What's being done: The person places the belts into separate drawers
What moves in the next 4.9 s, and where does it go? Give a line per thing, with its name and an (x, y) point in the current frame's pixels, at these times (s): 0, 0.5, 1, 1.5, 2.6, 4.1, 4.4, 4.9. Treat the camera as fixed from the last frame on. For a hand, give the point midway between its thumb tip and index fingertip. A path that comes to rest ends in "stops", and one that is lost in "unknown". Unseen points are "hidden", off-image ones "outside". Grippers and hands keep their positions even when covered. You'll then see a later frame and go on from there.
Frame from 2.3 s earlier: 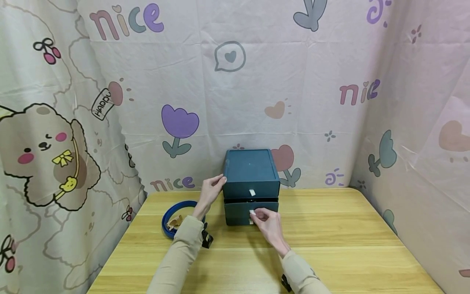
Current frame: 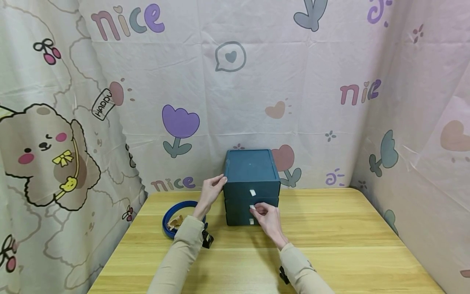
left hand: (220, 177) (220, 178) (220, 177) (220, 177) (212, 192) (247, 225) stops
right hand: (247, 212) (247, 212) (247, 212) (254, 203) (273, 174) stops

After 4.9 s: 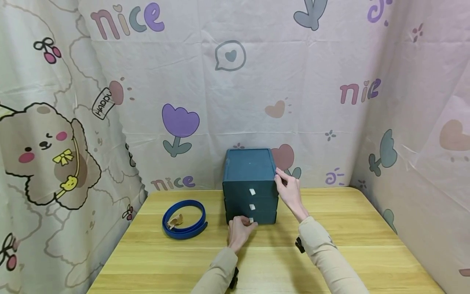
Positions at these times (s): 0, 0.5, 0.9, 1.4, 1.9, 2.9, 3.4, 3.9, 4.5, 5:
teal bottom drawer with white tab: (251, 218) (251, 218) (251, 218) (251, 219) (252, 221) (252, 224) (253, 226) (252, 228) (253, 230) (253, 232)
left hand: (250, 225) (249, 224) (248, 224) (248, 226) (249, 229) (250, 239) (250, 242) (250, 247) (250, 252) (250, 257)

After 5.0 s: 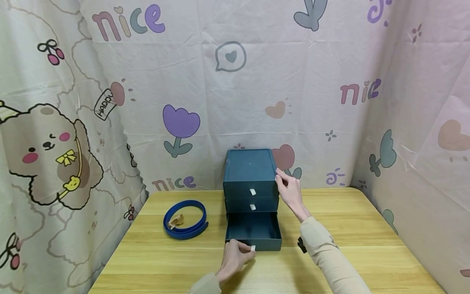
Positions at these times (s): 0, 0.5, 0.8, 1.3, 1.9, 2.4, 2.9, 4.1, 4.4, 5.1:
left hand: (250, 256) (251, 261) (251, 262) (251, 264) (251, 266) (251, 265) (250, 264) (206, 227) (199, 229) (195, 230)

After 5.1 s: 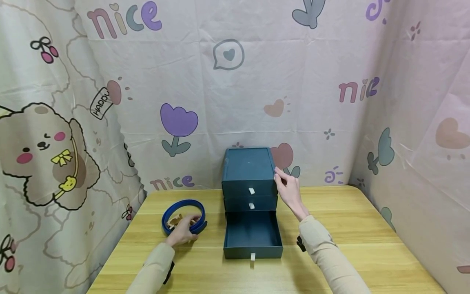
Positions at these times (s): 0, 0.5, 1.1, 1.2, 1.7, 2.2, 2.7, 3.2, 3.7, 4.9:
coiled blue belt with gold buckle: (184, 218) (184, 218) (183, 218) (183, 218) (183, 216) (186, 214) (191, 210) (202, 213) (210, 217) (246, 227)
left hand: (194, 229) (193, 228) (191, 228) (191, 228) (189, 226) (191, 224) (195, 221) (200, 225) (206, 230) (243, 241)

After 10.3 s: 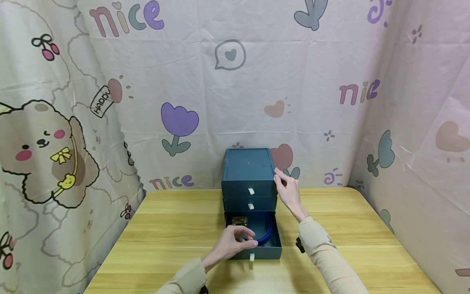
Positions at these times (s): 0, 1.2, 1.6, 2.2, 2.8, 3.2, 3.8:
left hand: (251, 244) (250, 267) (249, 267) (250, 264) (248, 259) (250, 256) (249, 249)

